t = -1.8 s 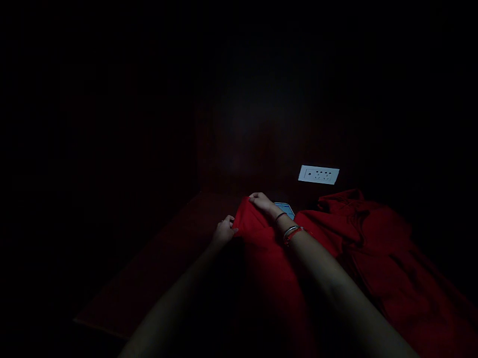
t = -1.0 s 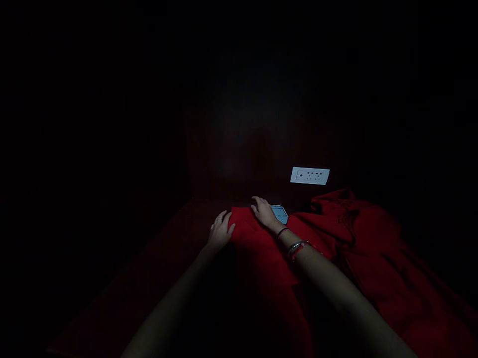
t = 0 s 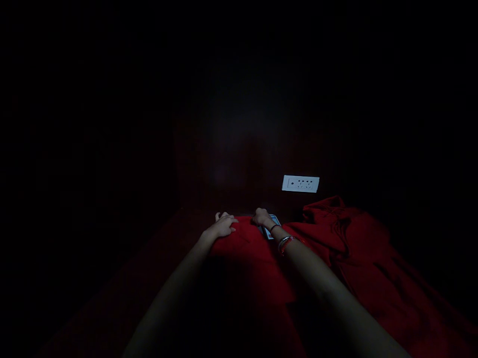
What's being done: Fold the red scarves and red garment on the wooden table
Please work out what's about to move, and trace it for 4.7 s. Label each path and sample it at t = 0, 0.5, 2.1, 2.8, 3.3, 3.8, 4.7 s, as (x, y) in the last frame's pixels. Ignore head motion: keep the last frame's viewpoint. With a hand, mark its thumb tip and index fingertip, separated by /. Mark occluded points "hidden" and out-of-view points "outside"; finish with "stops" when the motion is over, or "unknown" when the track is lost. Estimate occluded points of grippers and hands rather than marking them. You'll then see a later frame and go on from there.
red fringed scarf: (252, 261) (250, 258) (260, 268) (256, 262) (248, 264) (268, 275) (271, 278)
left hand: (233, 228)/(239, 224) (227, 217)/(231, 218) (232, 248)/(236, 240) (231, 244)/(225, 251) (216, 244)/(216, 246) (232, 249)/(235, 247) (231, 251)/(237, 239)
right hand: (253, 222)/(254, 219) (254, 220)/(254, 218) (268, 241)/(265, 237) (269, 226)/(272, 225) (252, 274)/(250, 264) (297, 290)/(278, 277) (262, 315)/(260, 316)

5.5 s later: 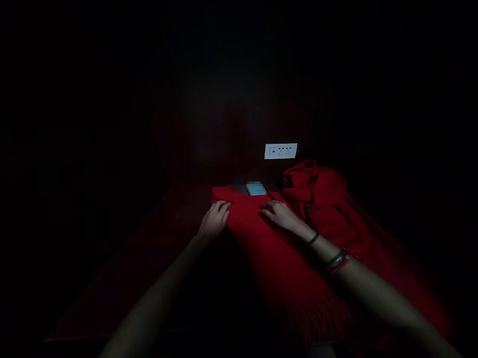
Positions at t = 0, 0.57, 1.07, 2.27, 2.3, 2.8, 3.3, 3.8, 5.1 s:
red fringed scarf: (255, 229) (257, 219) (255, 211) (239, 223) (240, 224) (240, 217) (242, 216) (242, 219) (243, 223)
left hand: (228, 212)/(231, 204) (247, 234)/(248, 217) (227, 232)/(234, 218) (233, 224)/(232, 209) (232, 222)/(232, 208) (233, 228)/(232, 211) (233, 230)/(231, 211) unknown
right hand: (262, 211)/(261, 209) (311, 191)/(307, 188) (333, 156)/(331, 155) (254, 214)/(248, 204) (254, 214)/(248, 205) (281, 183)/(279, 185) (290, 172)/(286, 171) (246, 231)/(237, 226) (253, 230)/(246, 224)

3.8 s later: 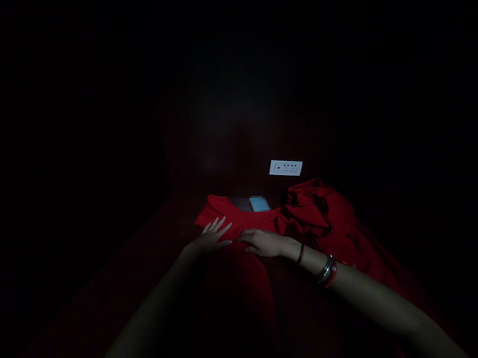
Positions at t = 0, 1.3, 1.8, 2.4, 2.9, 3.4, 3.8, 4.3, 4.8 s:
right hand: (247, 250)/(237, 243) (253, 249)/(246, 242) (241, 248)/(242, 231) (242, 217)/(240, 210) (250, 206)/(249, 208) (248, 209)/(246, 204) (242, 246)/(238, 217) unknown

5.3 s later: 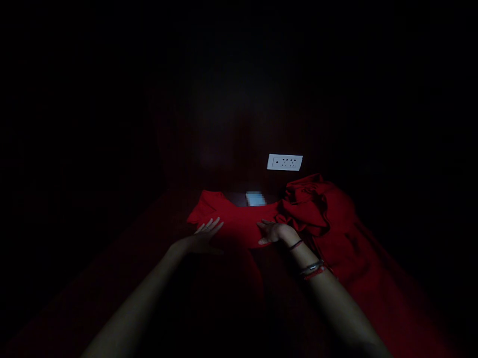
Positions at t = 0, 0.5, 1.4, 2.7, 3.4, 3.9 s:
left hand: (222, 253)/(222, 222) (223, 242)/(219, 220) (227, 240)/(224, 221) (208, 246)/(206, 219) (213, 238)/(209, 214) (217, 243)/(214, 218)
right hand: (258, 245)/(255, 222) (234, 239)/(241, 223) (235, 233)/(239, 220) (239, 232)/(239, 218) (254, 228)/(257, 214) (228, 235)/(235, 219)

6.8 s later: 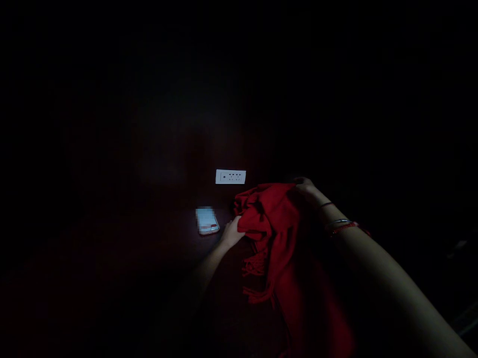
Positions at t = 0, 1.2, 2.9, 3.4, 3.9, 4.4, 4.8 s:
red fringed scarf: (270, 227) (179, 265) (186, 280) (185, 280) (188, 268) stops
left hand: (244, 230)/(244, 217) (122, 294)/(140, 275) (199, 324)/(204, 313) (209, 337)/(214, 304) (212, 313)/(215, 276) (209, 342)/(225, 302) (209, 324)/(223, 287)
right hand: (290, 190)/(293, 180) (220, 247)/(229, 228) (257, 294)/(249, 256) (255, 324)/(241, 275) (257, 298)/(248, 257) (253, 308)/(235, 279) (243, 357)/(227, 309)

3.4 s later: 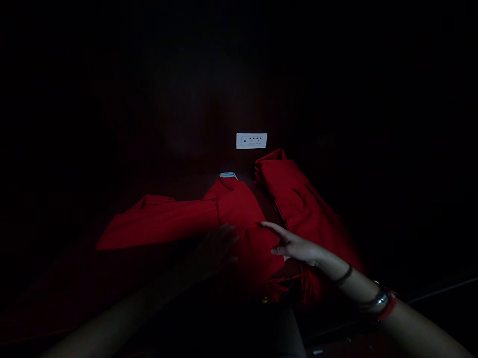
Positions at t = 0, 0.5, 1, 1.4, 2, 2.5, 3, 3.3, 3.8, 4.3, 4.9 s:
red fringed scarf: (217, 223) (218, 216) (219, 216) (219, 216) (221, 216) (221, 212) (222, 208) (221, 206) (228, 205) stops
left hand: (237, 259)/(239, 241) (238, 247)/(240, 225) (237, 262)/(248, 241) (237, 253)/(246, 232) (226, 213)/(224, 199) (209, 186)/(204, 184) (217, 187)/(214, 185) (213, 184)/(219, 179) (227, 177)/(237, 172) (220, 171)/(223, 171) (214, 174)/(216, 173)
right hand: (272, 254)/(261, 223) (274, 240)/(268, 211) (270, 247)/(256, 226) (262, 273)/(250, 245) (246, 208)/(243, 196) (244, 191)/(244, 191) (234, 173)/(239, 172) (232, 176)/(233, 175) unknown

